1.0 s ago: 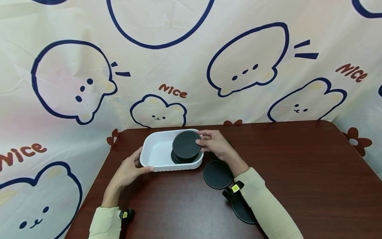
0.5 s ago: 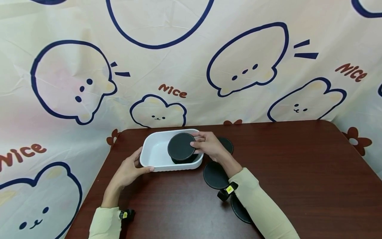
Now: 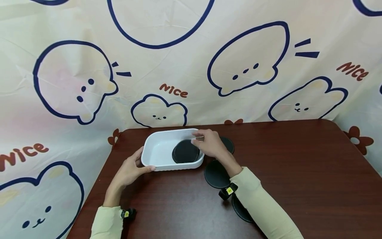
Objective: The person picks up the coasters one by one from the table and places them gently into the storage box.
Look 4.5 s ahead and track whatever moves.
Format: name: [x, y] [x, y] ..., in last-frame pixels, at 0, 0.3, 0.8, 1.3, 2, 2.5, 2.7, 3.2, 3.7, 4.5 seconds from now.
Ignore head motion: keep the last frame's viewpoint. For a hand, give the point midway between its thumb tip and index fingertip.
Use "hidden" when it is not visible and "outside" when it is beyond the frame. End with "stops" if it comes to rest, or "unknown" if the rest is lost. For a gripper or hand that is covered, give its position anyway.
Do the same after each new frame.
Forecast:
round black coaster: [243, 207] [243, 207] [243, 207] [243, 207] [243, 207] [243, 207] [243, 207] [253, 203] [254, 207] [251, 195]
right hand: [188, 137] [199, 133] [213, 136] [227, 146] [247, 165] [248, 185] [247, 189] [246, 196] [244, 197] [244, 182]

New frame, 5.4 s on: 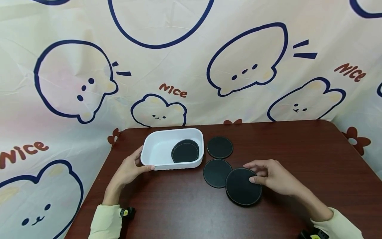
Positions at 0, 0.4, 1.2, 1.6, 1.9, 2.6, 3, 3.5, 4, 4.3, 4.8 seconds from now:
round black coaster: [244, 187] [243, 183] [235, 169] [226, 160] [215, 151] [205, 145] [201, 143] [195, 143] [190, 144] [188, 144] [183, 144]
right hand: [242, 173] [243, 169] [238, 158] [231, 150] [220, 142] [212, 138] [207, 137] [202, 137] [197, 138] [194, 137] [189, 137]

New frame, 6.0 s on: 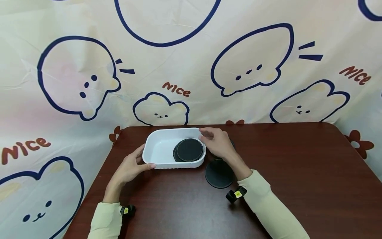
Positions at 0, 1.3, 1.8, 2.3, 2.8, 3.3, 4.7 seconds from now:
right hand: [195, 134] [220, 134] [227, 131] [223, 134] [219, 139] [218, 143] [225, 141]

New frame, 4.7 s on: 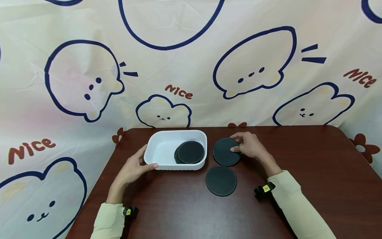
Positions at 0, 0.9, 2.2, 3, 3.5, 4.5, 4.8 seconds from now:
round black coaster: [227, 151] [227, 151] [222, 141] [215, 143] [204, 143] [192, 144] [189, 144]
right hand: [227, 144] [228, 142] [227, 134] [219, 136] [209, 136] [198, 137] [196, 137]

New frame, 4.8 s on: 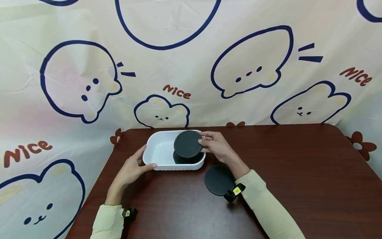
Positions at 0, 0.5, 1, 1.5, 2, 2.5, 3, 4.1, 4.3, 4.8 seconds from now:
round black coaster: [188, 144] [185, 147] [186, 149] [187, 153] stops
right hand: [195, 137] [190, 139] [188, 141] [198, 136] [206, 137] [213, 140] [217, 146] [220, 167] [218, 170] [218, 176]

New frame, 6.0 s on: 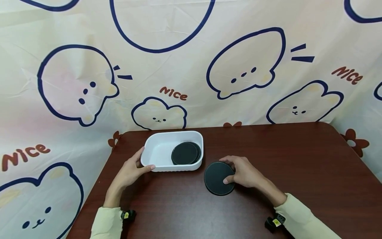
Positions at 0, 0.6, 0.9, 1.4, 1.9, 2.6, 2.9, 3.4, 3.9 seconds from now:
round black coaster: [219, 179] [219, 177] [219, 176] [219, 175] [218, 172] [210, 160] [206, 154] [201, 150] [194, 146]
right hand: [218, 171] [217, 169] [217, 168] [218, 165] [218, 161] [214, 150] [210, 145] [206, 142] [200, 139]

